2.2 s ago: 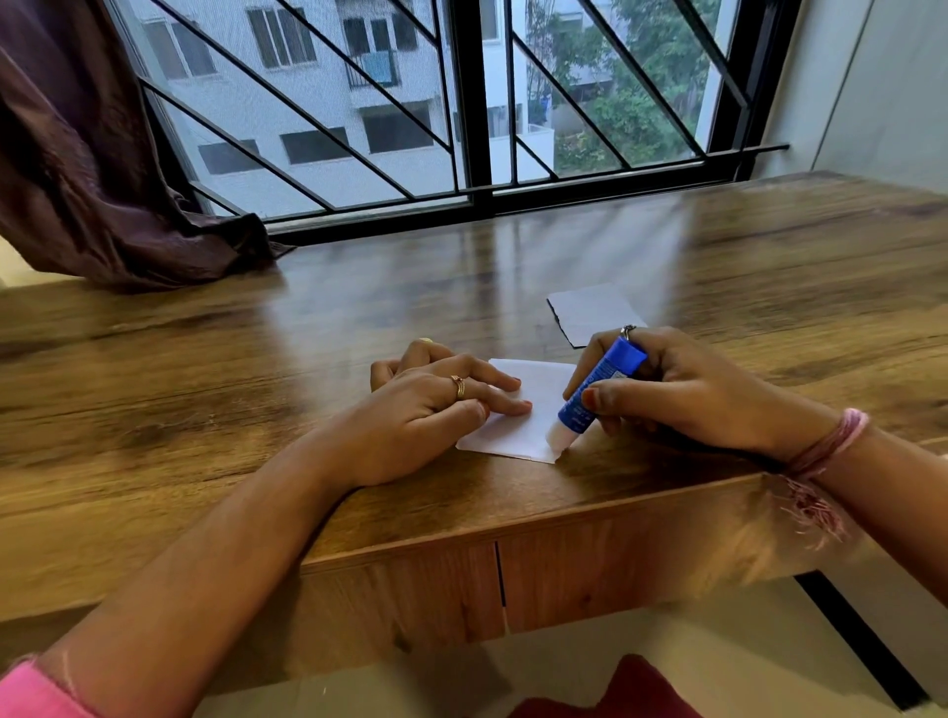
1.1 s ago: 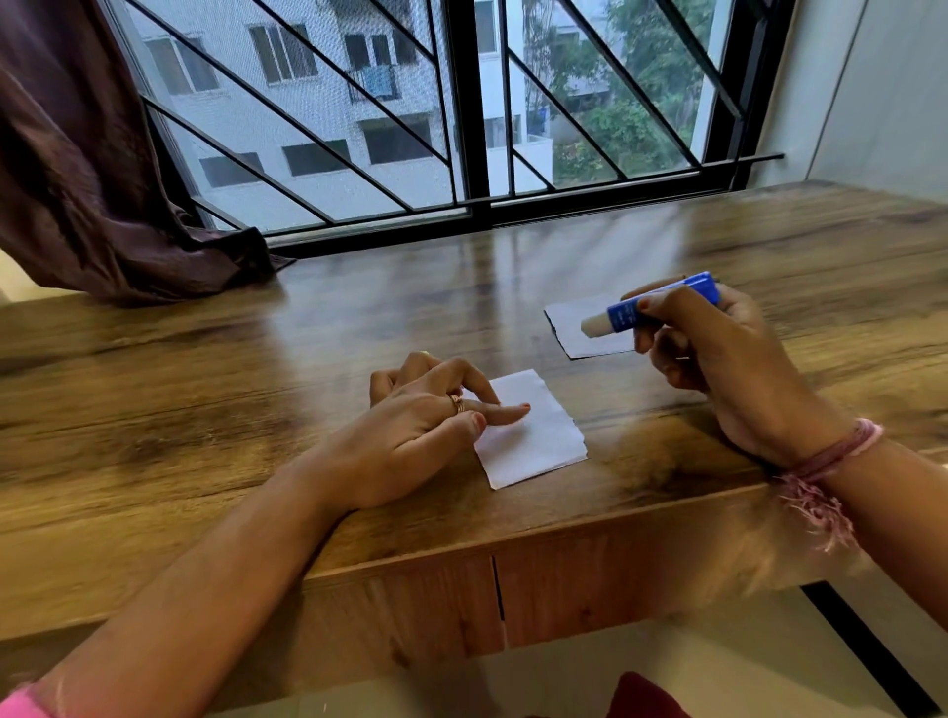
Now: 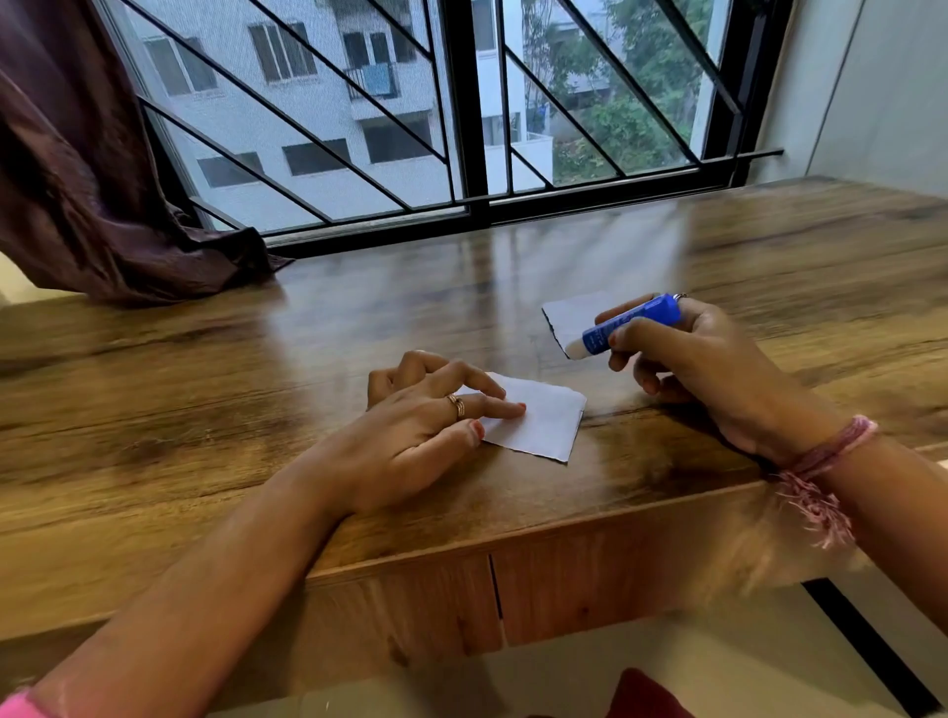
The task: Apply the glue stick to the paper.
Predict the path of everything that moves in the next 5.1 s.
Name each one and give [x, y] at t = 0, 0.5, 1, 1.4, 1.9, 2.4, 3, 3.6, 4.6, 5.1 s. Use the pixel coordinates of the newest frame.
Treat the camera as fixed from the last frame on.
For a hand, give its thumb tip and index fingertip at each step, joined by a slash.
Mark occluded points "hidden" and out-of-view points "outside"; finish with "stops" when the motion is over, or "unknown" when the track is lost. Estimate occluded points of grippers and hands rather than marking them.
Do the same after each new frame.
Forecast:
blue glue stick: [624, 326] [611, 351] [614, 352] [605, 371] [603, 372] [598, 384] [599, 381] [594, 388] [597, 386] [632, 320]
right hand: [609, 329]/[597, 326] [594, 348]/[597, 358] [595, 346]/[603, 371] [587, 367]/[593, 388] [588, 376]/[589, 391] [584, 388]/[588, 399] [585, 383]/[593, 398] [582, 391]/[582, 399] [585, 394]/[584, 399] [618, 318]/[611, 332]

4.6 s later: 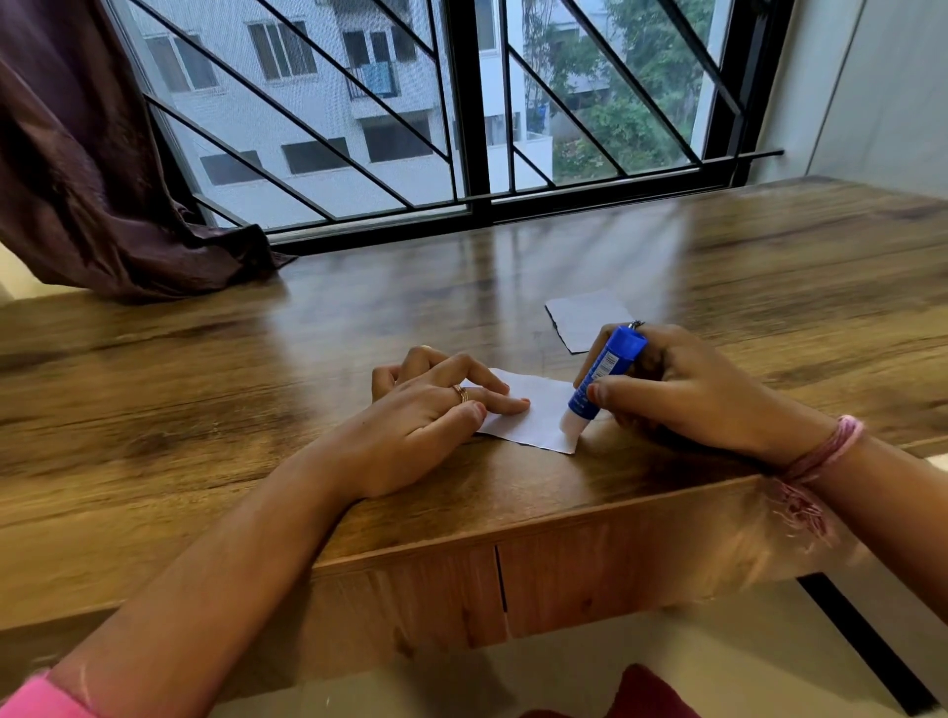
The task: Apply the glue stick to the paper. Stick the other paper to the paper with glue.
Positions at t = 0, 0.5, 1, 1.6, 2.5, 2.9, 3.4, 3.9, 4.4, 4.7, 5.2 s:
blue glue stick: [603, 379] [638, 314] [602, 335] [525, 284] [442, 318] stops
white paper piece: [524, 410] [524, 409] [514, 409] [514, 409] [514, 409] [514, 409] [514, 409] [514, 409] [519, 407] [542, 413] [544, 413]
white paper piece: [592, 320] [592, 320] [592, 320] [592, 320] [592, 320] [592, 320] [592, 320] [607, 316] [618, 316] [622, 316] [601, 306]
left hand: [479, 396]/[532, 405] [481, 397]/[534, 403] [417, 348]/[452, 335] [371, 332]/[376, 326] [371, 332]/[380, 331] [370, 333]/[378, 330] [362, 327]/[368, 316] [416, 363]/[461, 379] [440, 380]/[481, 395] [456, 396]/[505, 399] [446, 402]/[500, 409]
right hand: [590, 388]/[590, 393] [623, 313]/[616, 326] [593, 344]/[590, 325] [518, 302]/[515, 290] [447, 328]/[437, 315] [493, 316]/[493, 277] [611, 314]/[629, 300] [572, 341]/[630, 337] [590, 364]/[613, 294] [599, 317]/[601, 306] [591, 318]/[580, 311]

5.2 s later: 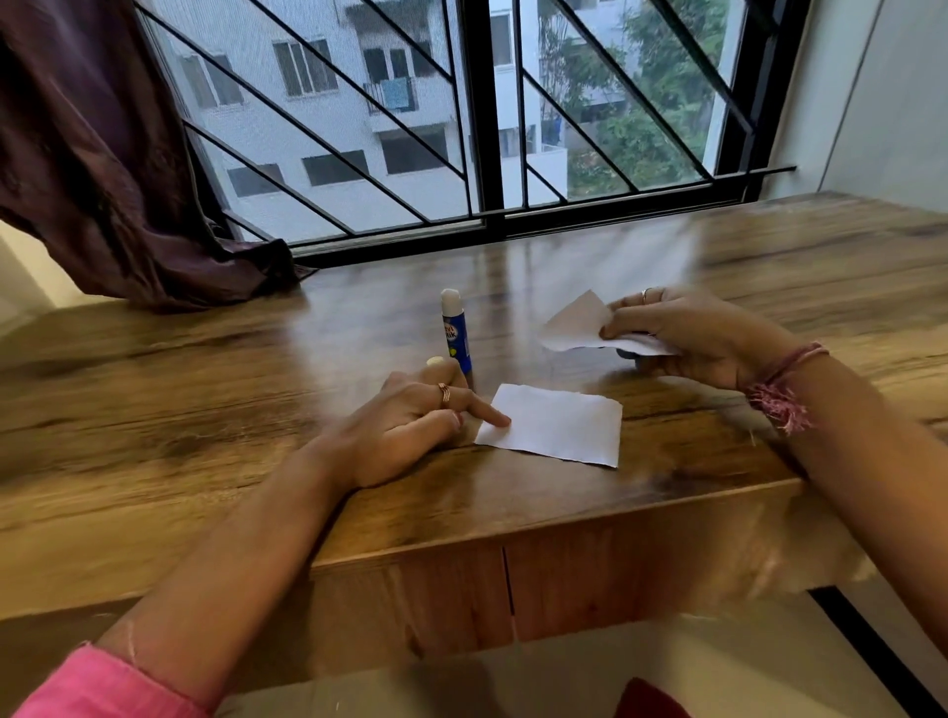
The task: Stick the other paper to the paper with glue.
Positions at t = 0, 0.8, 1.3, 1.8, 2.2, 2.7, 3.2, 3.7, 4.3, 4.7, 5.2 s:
white paper piece: [551, 423] [563, 449] [563, 449] [563, 449] [563, 449] [563, 449] [563, 449] [563, 449] hidden hidden hidden
white paper piece: [600, 327] [556, 393] [554, 405] [554, 410] [554, 412] [555, 415] stops
left hand: [458, 411]/[509, 418] [454, 398]/[481, 408] [469, 414]/[472, 416] [469, 415]/[473, 420] [474, 420]/[472, 421] [491, 420]/[474, 421] [497, 425]/[476, 420] stops
right hand: [599, 333]/[588, 326] [546, 370]/[531, 358] [544, 381]/[527, 367] [542, 386]/[525, 370] [540, 387]/[525, 372] [542, 390]/[526, 373] [538, 390]/[525, 372] [539, 392]/[525, 373] [561, 397]/[540, 352] [574, 400]/[550, 353] [581, 391]/[567, 355]

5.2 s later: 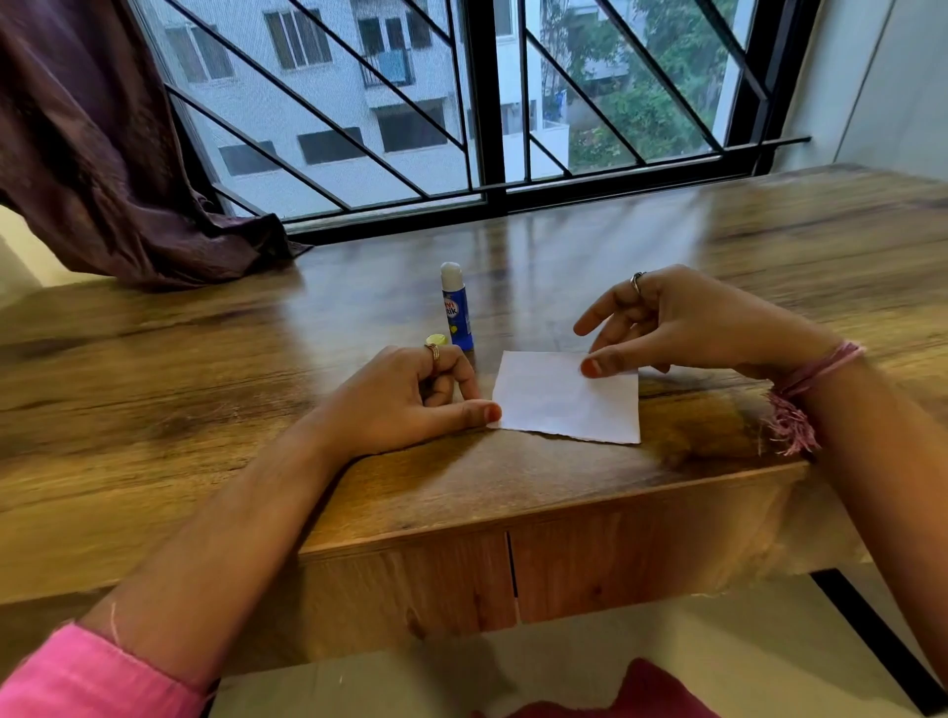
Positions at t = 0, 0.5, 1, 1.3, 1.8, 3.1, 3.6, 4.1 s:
left hand: [497, 411]/[475, 402] [497, 412]/[475, 402] [497, 409]/[475, 402] [498, 408]/[476, 400] [498, 409]/[476, 401] [489, 405]/[531, 403] stops
right hand: [588, 367]/[572, 331] [591, 362]/[579, 333] [588, 364]/[581, 339] [588, 364]/[582, 340] [585, 365]/[582, 339] [585, 373]/[588, 343] [574, 355]/[556, 352] [574, 392]/[528, 411]

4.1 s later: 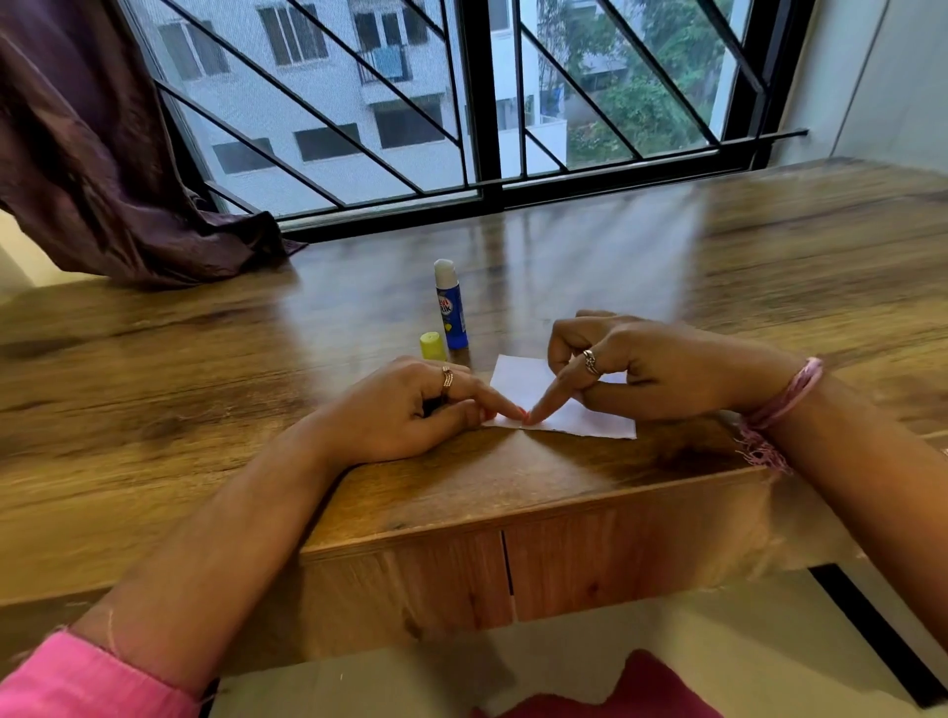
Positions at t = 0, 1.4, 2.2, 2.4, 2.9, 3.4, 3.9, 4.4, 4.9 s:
white paper piece: [563, 397] [562, 396] [546, 380] [557, 392] [556, 402] [556, 402] [557, 402] stops
left hand: [491, 404]/[526, 401] [488, 398]/[523, 400] [469, 381]/[510, 393] [472, 381]/[514, 395] [512, 437]/[547, 425] [529, 469]/[576, 449] [528, 465]/[575, 448] [520, 449]/[560, 445] [497, 424]/[521, 405]
right hand: [570, 390]/[523, 409] [660, 373]/[660, 364] [643, 393]/[611, 370] [653, 382]/[624, 361] [641, 433]/[586, 423] [637, 447]/[573, 443] [696, 427]/[627, 417] [694, 419]/[630, 418] [685, 394]/[636, 396]

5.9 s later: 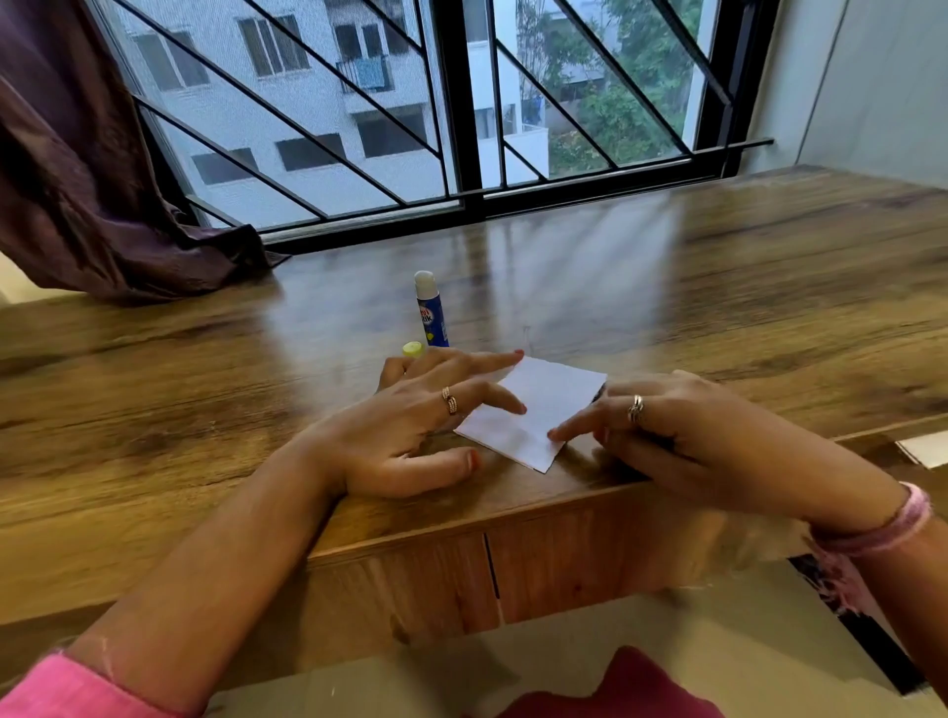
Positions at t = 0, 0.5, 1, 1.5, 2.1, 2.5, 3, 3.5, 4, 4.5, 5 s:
left hand: [481, 451]/[527, 409] [495, 472]/[537, 459] [499, 470]/[543, 460] [495, 468]/[539, 460] [488, 461]/[536, 455] [473, 411]/[511, 411] [492, 424]/[526, 392] [528, 485]/[573, 441] [536, 472]/[577, 432] [531, 475]/[577, 435] [470, 390]/[488, 368]
right hand: [599, 436]/[544, 436] [598, 449]/[538, 451] [605, 443]/[536, 446] [649, 382]/[593, 388] [637, 381]/[587, 378] [639, 404]/[594, 404] [627, 415]/[577, 406] [627, 439]/[563, 430] [620, 427]/[560, 429] [620, 373]/[575, 372] [629, 361]/[575, 348]

